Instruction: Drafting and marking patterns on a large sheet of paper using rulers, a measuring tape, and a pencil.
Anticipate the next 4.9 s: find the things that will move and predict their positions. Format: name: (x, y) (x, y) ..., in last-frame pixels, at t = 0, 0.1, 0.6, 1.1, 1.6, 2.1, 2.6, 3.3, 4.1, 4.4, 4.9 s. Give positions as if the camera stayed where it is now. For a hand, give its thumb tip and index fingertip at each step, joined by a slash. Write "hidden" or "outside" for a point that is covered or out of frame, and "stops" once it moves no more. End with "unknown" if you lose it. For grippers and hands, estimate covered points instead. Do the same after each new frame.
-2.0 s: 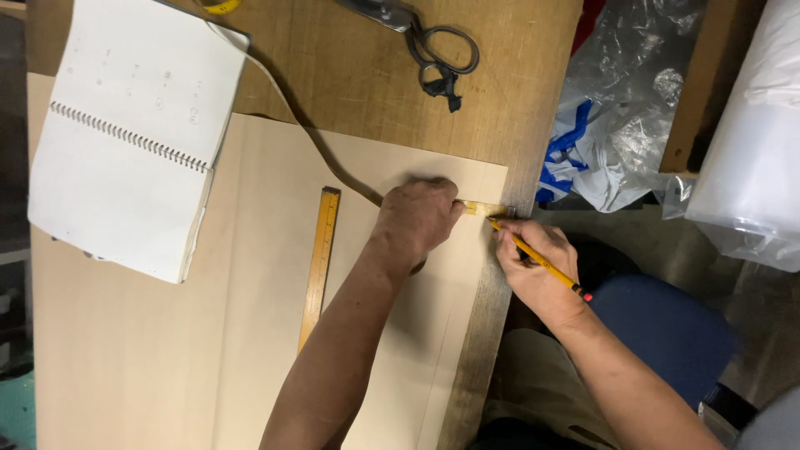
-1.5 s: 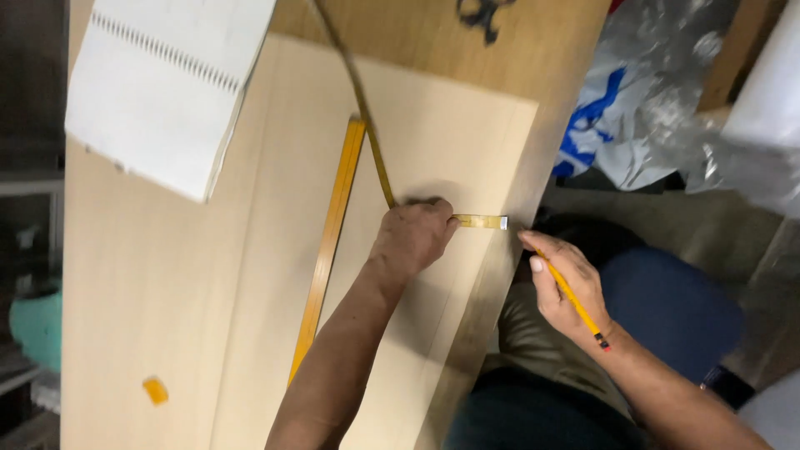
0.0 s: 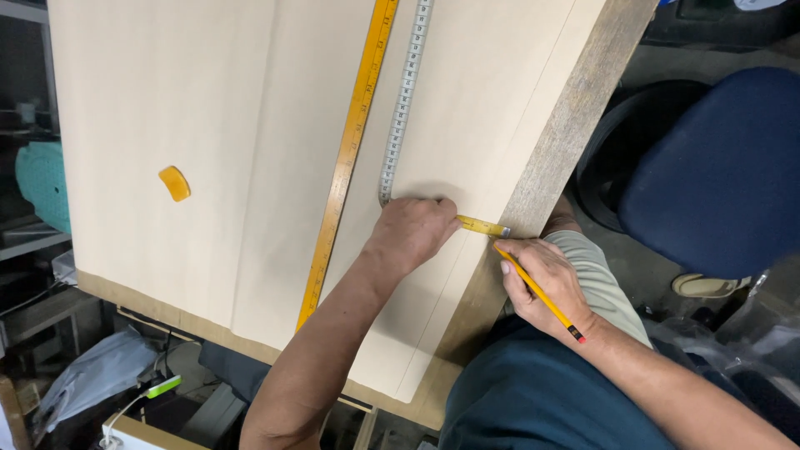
yellow and white measuring tape: (402, 106) (402, 104) (402, 107) (404, 103) (406, 102) (407, 61) outside outside outside outside outside
yellow pencil with red eraser: (538, 291) (538, 292) (530, 288) (526, 285) (526, 282) (558, 280) (575, 284) (520, 220) (587, 35) outside (452, 138)
long yellow ruler: (346, 162) (346, 162) (346, 162) (346, 162) (346, 162) (346, 162) (357, 123) (530, 85) outside outside outside
left hand: (455, 221)/(439, 223) (457, 221)/(439, 224) (455, 222)/(440, 222) (453, 219)/(439, 223) (454, 217)/(439, 221) (396, 176)/(390, 179) (348, 201)/(331, 184) (458, 196)/(439, 161) outside outside (493, 160)/(483, 142)
right hand: (501, 259)/(498, 253) (500, 258)/(499, 255) (495, 258)/(495, 256) (494, 256)/(494, 255) (492, 252)/(486, 242) (519, 246)/(504, 231) (562, 248)/(544, 225) (522, 198)/(511, 188) (545, 48)/outside outside outside

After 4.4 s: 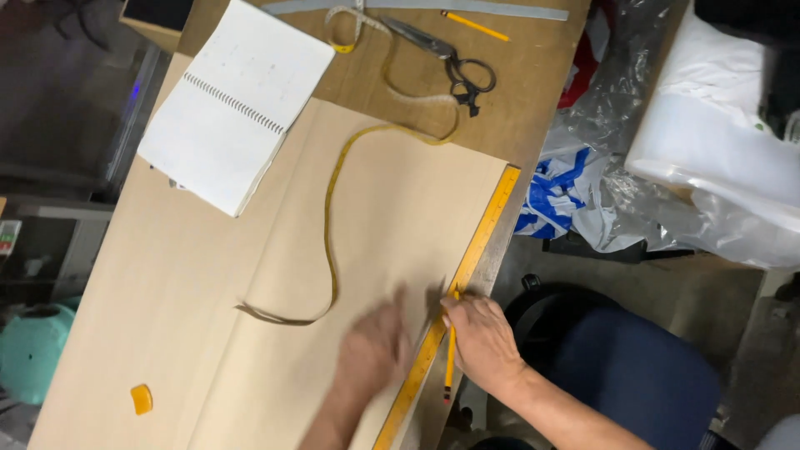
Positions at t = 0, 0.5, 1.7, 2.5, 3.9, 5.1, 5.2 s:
yellow pencil with red eraser: (451, 344) (348, 421) outside outside outside hidden hidden
long yellow ruler: (448, 306) (446, 318) (448, 338) (443, 387) (456, 375) (442, 349) (442, 349)
left hand: (398, 320)/(398, 282) (376, 440)/(370, 425) outside outside outside unknown
right hand: (449, 323)/(442, 306) (436, 312)/(465, 255) (462, 292)/(487, 234) unknown

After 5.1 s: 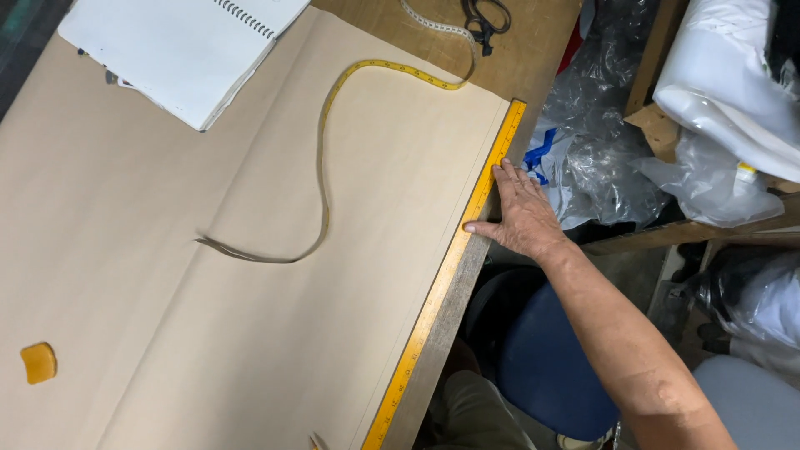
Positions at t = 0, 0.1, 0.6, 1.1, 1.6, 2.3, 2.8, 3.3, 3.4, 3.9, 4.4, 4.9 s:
yellow pencil with red eraser: hidden hidden hidden (353, 404) (492, 133) (477, 183) (408, 356) outside outside outside (389, 360) outside
long yellow ruler: (440, 285) (439, 286) (439, 289) (441, 286) (453, 251) (444, 265) (453, 263) (441, 302) (438, 312) (426, 327) (426, 323) (416, 359)
right hand: (464, 230)/(497, 170) (464, 229)/(497, 169) (463, 230)/(496, 170) (460, 241)/(500, 170) (464, 239)/(499, 172) (466, 234)/(497, 168) (462, 234)/(497, 163) (461, 257)/(490, 198) (436, 315)/(455, 269) (397, 405)/(424, 345) (388, 423)/(425, 345) (390, 422)/(427, 341)

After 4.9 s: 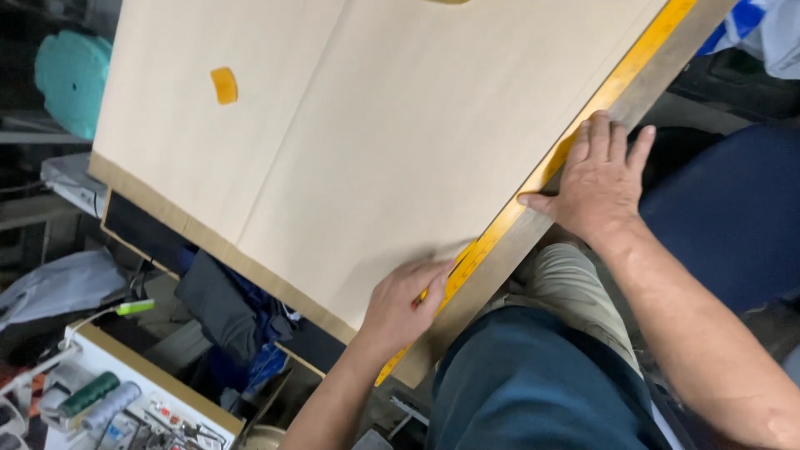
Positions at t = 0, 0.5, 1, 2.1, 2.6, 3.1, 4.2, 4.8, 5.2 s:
yellow and white measuring tape: (450, 3) (450, 3) (450, 3) (450, 3) (450, 3) (450, 3) outside outside outside
yellow pencil with red eraser: (445, 271) (392, 360) (428, 316) (349, 296) (411, 258) (537, 179) outside outside outside
long yellow ruler: (550, 165) (572, 138) (576, 126) (311, 113) (281, 78) stops
left hand: (442, 277)/(454, 264) (404, 350)/(394, 346) (438, 314)/(418, 299) (355, 288)/(352, 280) (439, 244)/(430, 223) (551, 151)/(531, 122) outside outside outside
right hand: (520, 201)/(587, 123) (514, 196)/(585, 119) (538, 197)/(568, 161) (559, 225)/(495, 228) unknown

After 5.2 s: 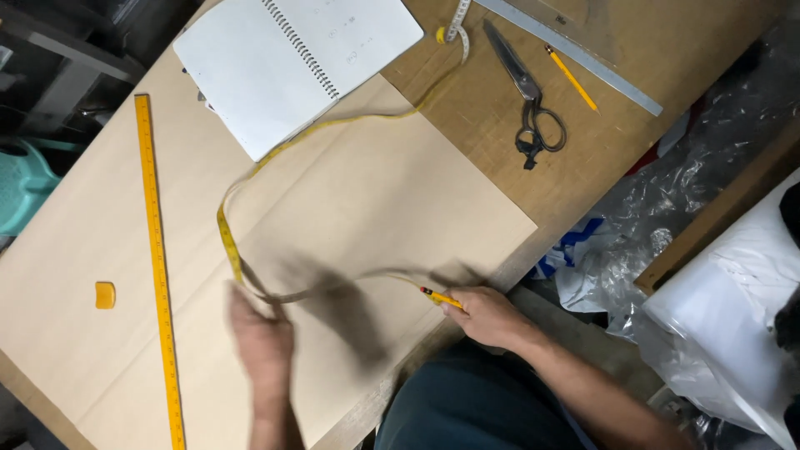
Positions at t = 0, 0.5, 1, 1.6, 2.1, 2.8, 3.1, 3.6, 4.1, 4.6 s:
yellow and white measuring tape: (231, 194) (231, 210) (259, 218) (257, 224) (255, 225) (255, 217) (252, 215) (265, 237) stops
yellow pencil with red eraser: (448, 300) (493, 275) (572, 263) (539, 271) (524, 270) (478, 301) (418, 319) (463, 209) (553, 19) (534, 11)
left hand: (278, 299)/(246, 285) (444, 300)/(436, 301) (473, 250)/(467, 261) (473, 249)/(466, 259) (474, 248)/(467, 260) (362, 289)/(363, 285) (243, 355)/(226, 337) (302, 336)/(282, 314) (372, 301)/(351, 282) (370, 296)/(350, 278)
right hand: (442, 302)/(444, 311) (496, 282)/(491, 274) (582, 247)/(550, 247) (524, 265)/(513, 250) (511, 263)/(498, 251) (465, 299)/(449, 281) (416, 323)/(398, 300) (457, 213)/(460, 206) (551, 27)/(570, 33) (535, 25)/(556, 20)

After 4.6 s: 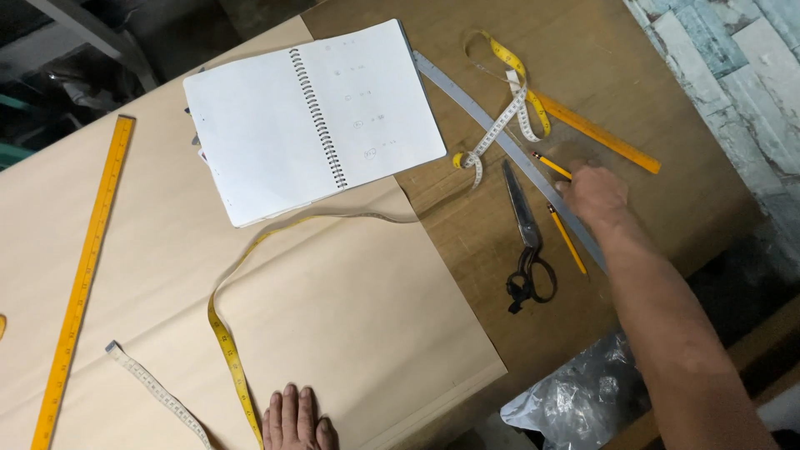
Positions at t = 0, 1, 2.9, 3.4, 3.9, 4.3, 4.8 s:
yellow pencil with red eraser: (558, 169) (572, 280) hidden (533, 359) (519, 381) (466, 352) (452, 341)
clear triangular set square: (584, 162) (520, 263) (402, 356) (402, 356) (399, 345) (407, 351) (406, 347)
left hand: (324, 418)/(306, 388) (326, 449)/(311, 415) outside (238, 434)/(213, 408) (424, 391)/(394, 347) (431, 393)/(397, 349) outside/(383, 429)
right hand: (556, 183)/(575, 183) (557, 276)/(526, 278) unknown

